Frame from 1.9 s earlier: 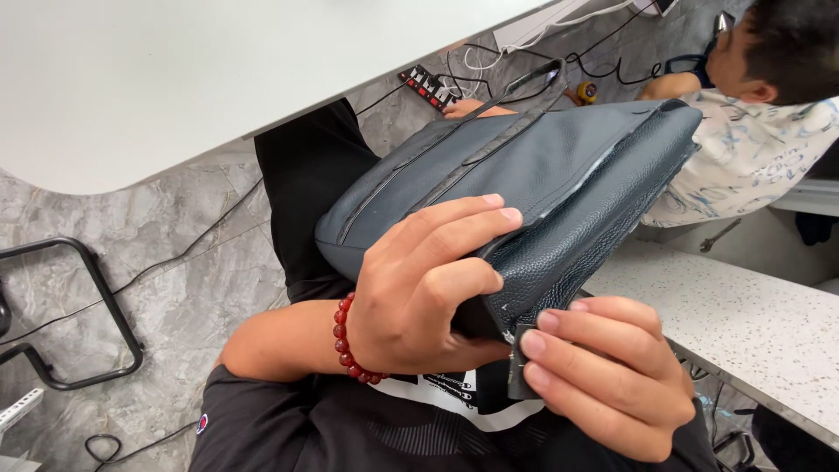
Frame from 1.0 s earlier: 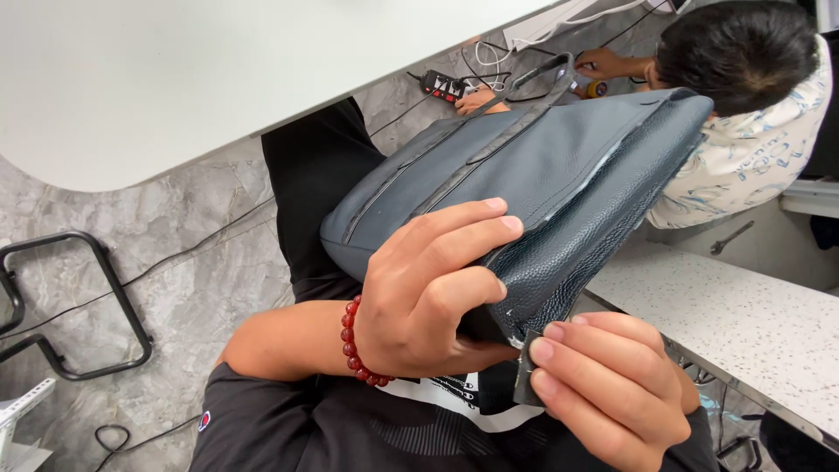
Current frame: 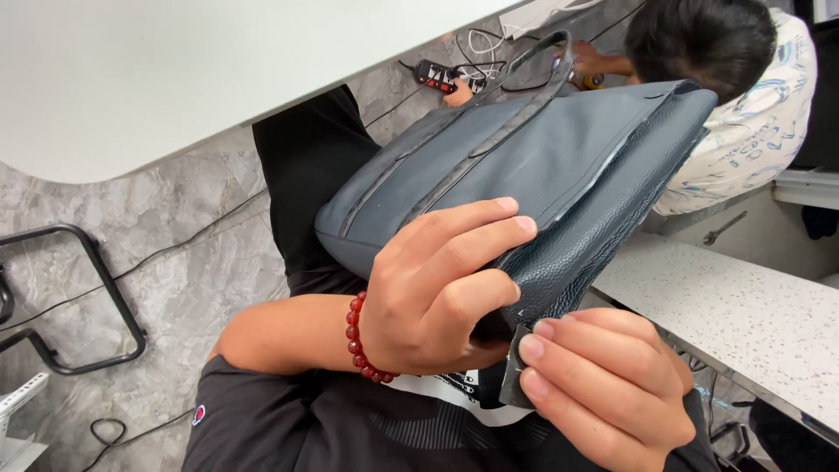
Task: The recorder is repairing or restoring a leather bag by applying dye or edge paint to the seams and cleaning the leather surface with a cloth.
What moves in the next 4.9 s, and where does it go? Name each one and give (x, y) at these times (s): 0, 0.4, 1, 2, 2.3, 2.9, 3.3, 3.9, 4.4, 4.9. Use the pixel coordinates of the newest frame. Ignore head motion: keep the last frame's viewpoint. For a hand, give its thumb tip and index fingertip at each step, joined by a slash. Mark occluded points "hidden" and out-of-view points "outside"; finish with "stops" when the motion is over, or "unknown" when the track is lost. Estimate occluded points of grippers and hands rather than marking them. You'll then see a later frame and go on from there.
dark blue leather bag: (522, 176) (519, 183) (527, 185) (525, 188) (529, 187) (530, 188) (538, 183) (547, 190) (554, 183) (557, 192)
small dark sandpaper piece: (514, 368) (519, 368) (520, 371) (520, 369) (518, 368) (526, 369) (609, 362) (539, 361) (534, 370) (552, 381)
left hand: (531, 314)/(501, 282) (530, 313)/(500, 282) (533, 314)/(502, 282) (531, 305)/(502, 272) (531, 303)/(506, 274) (539, 315)/(503, 272) (549, 319)/(505, 268) (552, 327)/(513, 273) (563, 333)/(516, 276) (560, 334)/(511, 278)
right hand: (520, 371)/(539, 362) (521, 382)/(542, 359) (518, 376)/(542, 358) (521, 373)/(535, 356) (524, 369)/(537, 354) (532, 375)/(546, 360) (576, 370)/(613, 355) (557, 376)/(572, 360) (546, 376)/(565, 364) (557, 386)/(579, 365)

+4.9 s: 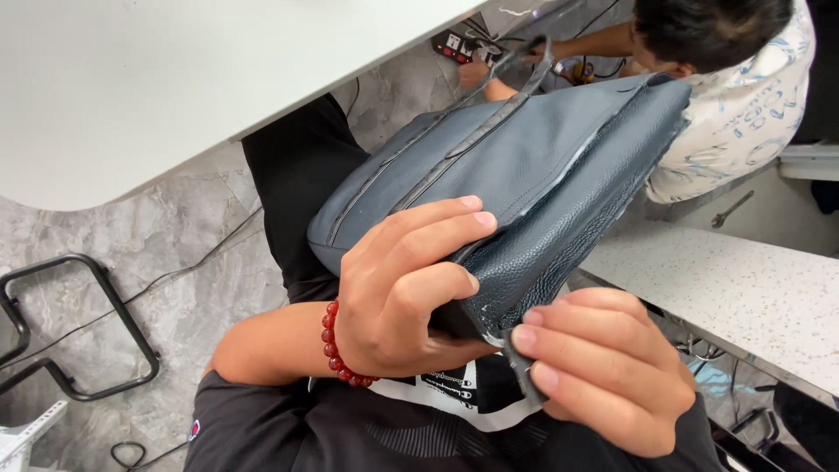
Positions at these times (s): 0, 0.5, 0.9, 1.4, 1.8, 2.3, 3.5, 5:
dark blue leather bag: (505, 176) (508, 180) (509, 183) (508, 187) (510, 189) (512, 186) (448, 194) (489, 217)
small dark sandpaper piece: (522, 367) (524, 360) (516, 368) (495, 353) (496, 343) (493, 339) (467, 328) (594, 315)
left hand: (528, 318)/(462, 268) (527, 330)/(464, 275) (523, 317)/(465, 271) (517, 301)/(471, 262) (512, 294)/(467, 257) (503, 290)/(456, 257) (478, 285)/(407, 260) (447, 357)/(366, 310)
right hand: (527, 372)/(547, 348) (525, 368)/(542, 351) (535, 375)/(544, 353) (510, 369)/(527, 347) (509, 354)/(517, 337) (502, 348)/(504, 336) (471, 321)/(476, 325) (586, 309)/(621, 298)

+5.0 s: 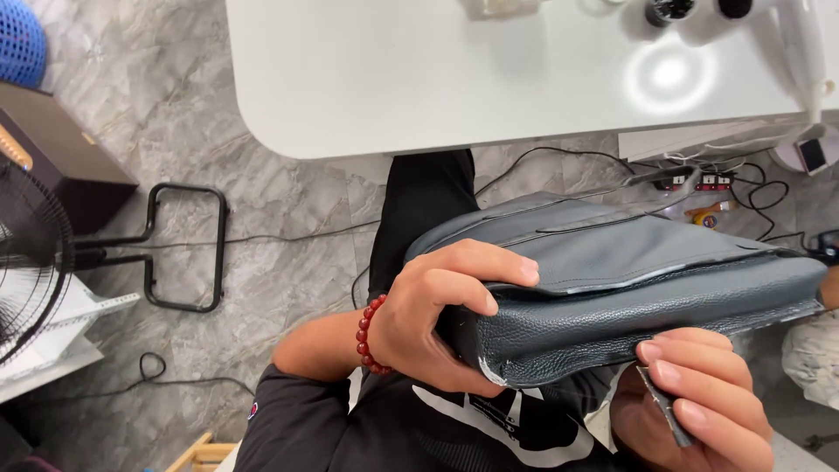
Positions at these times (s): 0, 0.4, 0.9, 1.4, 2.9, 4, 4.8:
dark blue leather bag: (610, 273) (594, 268) (599, 269) (590, 261) (582, 249) (586, 244) (614, 259)
small dark sandpaper piece: (665, 405) (618, 391) (588, 397) (527, 374) (536, 385) (614, 324) (582, 414)
left hand: (520, 377)/(487, 302) (510, 366)/(478, 284) (522, 375)/(493, 305) (533, 359)/(494, 290) (542, 344)/(507, 281) (537, 367)/(501, 271) (535, 397)/(497, 334)
right hand: (658, 396)/(698, 400) (588, 374)/(641, 385) (566, 397)/(602, 390) (528, 383)/(527, 368) (544, 372)/(557, 365) (614, 325)/(635, 313) (581, 416)/(606, 395)

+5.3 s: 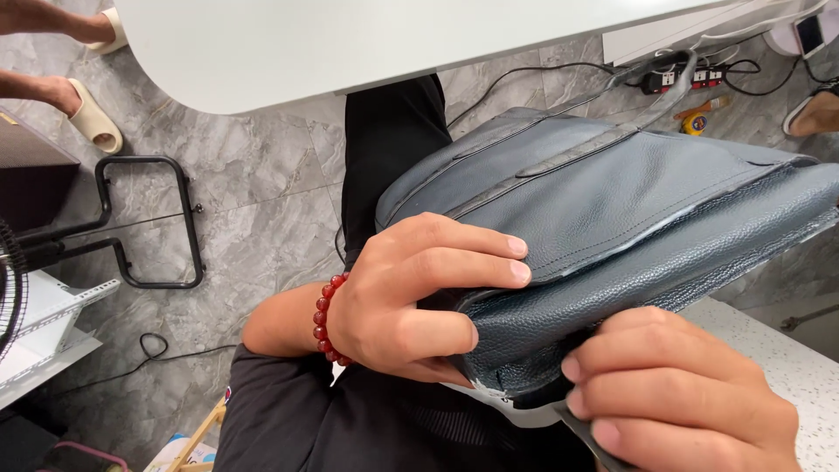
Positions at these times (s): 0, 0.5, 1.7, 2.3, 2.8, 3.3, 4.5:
dark blue leather bag: (603, 223) (587, 227) (578, 232) (574, 234) (578, 233) (566, 231) (568, 243)
small dark sandpaper piece: (586, 437) (544, 453) (528, 455) (514, 445) (530, 437) (528, 458) (521, 462)
left hand: (498, 393)/(459, 326) (485, 394)/(463, 336) (477, 351)/(460, 343) (464, 402)/(463, 338) (482, 401)/(467, 334) (477, 348)/(459, 344) (463, 367)/(455, 350)
right hand: (578, 455)/(602, 415) (548, 446)/(566, 438) (531, 439)/(523, 421) (509, 445)/(533, 442) (528, 457)/(545, 429) (538, 433)/(524, 415) (541, 436)/(538, 446)

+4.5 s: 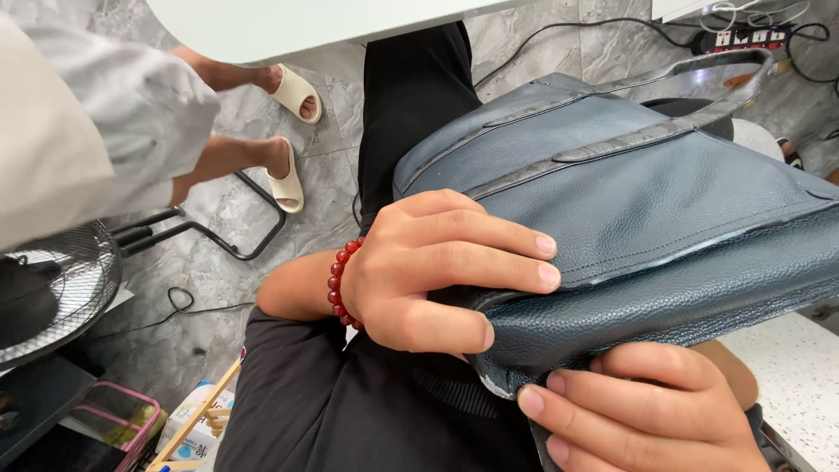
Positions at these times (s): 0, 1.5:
dark blue leather bag: (619, 210) (587, 206)
small dark sandpaper piece: (544, 443) (495, 365)
left hand: (491, 340)/(482, 322) (510, 357)/(473, 286)
right hand: (567, 419)/(563, 428) (508, 364)/(513, 366)

